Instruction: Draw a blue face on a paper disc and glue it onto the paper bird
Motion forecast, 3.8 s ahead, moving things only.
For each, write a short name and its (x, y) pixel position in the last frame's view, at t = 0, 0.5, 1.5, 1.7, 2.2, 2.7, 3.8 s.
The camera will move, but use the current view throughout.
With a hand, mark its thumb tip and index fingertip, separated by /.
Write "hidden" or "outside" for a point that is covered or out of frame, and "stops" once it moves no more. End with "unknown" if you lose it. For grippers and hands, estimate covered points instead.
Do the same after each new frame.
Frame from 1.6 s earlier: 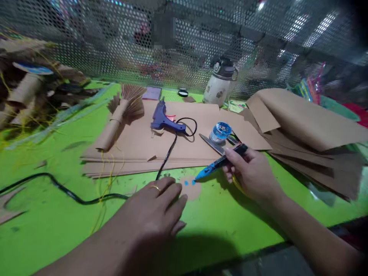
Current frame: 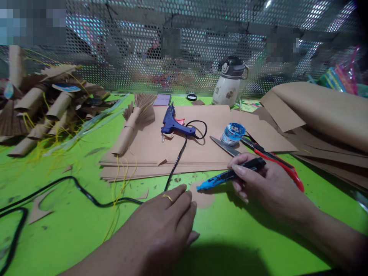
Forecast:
right hand: (231, 166)/(231, 173) (231, 165)/(232, 171) (222, 173)/(223, 177) (225, 172)/(225, 176) (224, 169)/(226, 176) (226, 170)/(227, 177) (232, 169)/(234, 176)

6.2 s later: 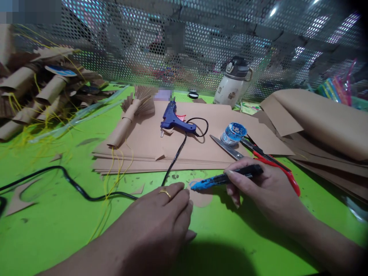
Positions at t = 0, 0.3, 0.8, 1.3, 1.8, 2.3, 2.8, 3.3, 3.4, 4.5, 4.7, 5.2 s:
black marker with blue-painted tip: (226, 178) (224, 177) (225, 176) (226, 177) (230, 176) (254, 158) (274, 118) (252, 122) (254, 123) (233, 173) (228, 174) (224, 176)
left hand: (190, 221)/(188, 209) (189, 219)/(189, 207) (186, 216)/(190, 210) (186, 217)/(190, 208) (185, 219)/(190, 207) (188, 219)/(189, 207) (185, 222)/(190, 220) (185, 222)/(190, 217) (186, 221)/(191, 216) (188, 222)/(192, 213) (189, 220)/(191, 212) (191, 222)/(190, 210)
right hand: (225, 174)/(226, 180) (223, 176)/(224, 179) (222, 173)/(225, 178) (223, 172)/(226, 178) (226, 171)/(231, 178) (254, 149)/(257, 156) (274, 108)/(277, 116) (240, 117)/(251, 127) (241, 118)/(250, 127) (234, 162)/(234, 169) (226, 168)/(227, 174) (221, 173)/(223, 177)

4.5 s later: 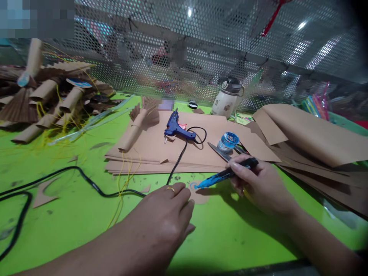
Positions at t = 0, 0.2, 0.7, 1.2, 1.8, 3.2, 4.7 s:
black marker with blue-painted tip: (227, 174) (222, 175) (220, 177) (221, 177) (220, 177) (224, 182) (230, 183)
right hand: (227, 165)/(227, 171) (221, 170)/(222, 176) (217, 174)/(219, 178) (218, 174)/(220, 178) (218, 175)/(220, 179) (223, 185)/(221, 181) (232, 185)/(227, 185)

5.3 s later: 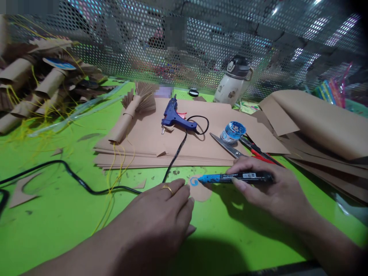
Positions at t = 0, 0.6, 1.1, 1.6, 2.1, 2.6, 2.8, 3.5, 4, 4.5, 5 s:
black marker with blue-painted tip: (235, 178) (237, 180) (237, 180) (256, 153) (268, 114) (266, 119) (304, 112) (228, 168) (225, 171) (227, 171) (230, 170)
left hand: (190, 219)/(189, 204) (188, 218)/(189, 205) (190, 215)/(189, 204) (192, 216)/(190, 207) (182, 216)/(190, 210) (190, 220)/(192, 213) (192, 219)/(194, 208) (192, 218)/(193, 210) (191, 217)/(192, 209) (190, 218)/(192, 204) (191, 222)/(191, 206)
right hand: (235, 181)/(230, 180) (236, 183)/(231, 183) (236, 182)/(232, 182) (259, 151)/(258, 151) (261, 106)/(267, 115) (262, 112)/(267, 123) (304, 98)/(304, 116) (224, 168)/(226, 172) (220, 171)/(222, 175) (222, 171)/(224, 174) (225, 170)/(227, 175)

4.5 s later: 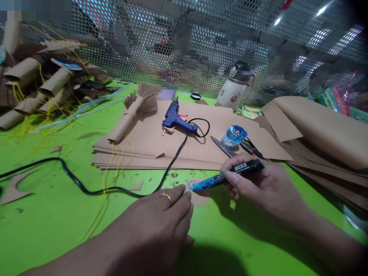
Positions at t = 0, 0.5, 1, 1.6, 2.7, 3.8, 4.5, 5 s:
black marker with blue-painted tip: (227, 176) (230, 175) (231, 172) (231, 170) (231, 173) (233, 171) (234, 175) (226, 172)

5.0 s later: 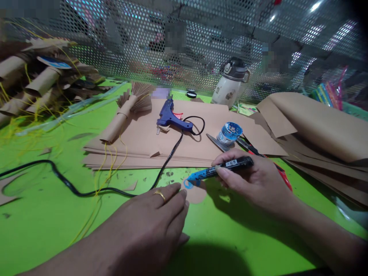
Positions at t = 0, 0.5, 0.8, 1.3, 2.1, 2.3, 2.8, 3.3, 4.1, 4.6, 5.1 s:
black marker with blue-painted tip: (220, 169) (220, 169) (222, 168) (221, 172) (229, 168) (240, 155) (251, 127) (256, 125) (239, 160) (227, 167) (226, 166)
left hand: (182, 226)/(185, 209) (184, 226)/(186, 208) (183, 225)/(184, 208) (184, 226)/(185, 210) (184, 224)/(183, 210) (186, 225)/(185, 207) (187, 223)/(189, 207) (190, 223)/(187, 212) (184, 223)/(191, 210) (177, 219)/(190, 210) (179, 217)/(190, 209)
right hand: (215, 171)/(214, 173) (214, 169)/(214, 172) (218, 169)/(217, 172) (217, 173)/(215, 173) (223, 168)/(223, 170) (237, 150)/(237, 155) (244, 125)/(247, 131) (245, 121)/(249, 128) (233, 157)/(235, 163) (221, 168)/(221, 172) (221, 165)/(222, 171)

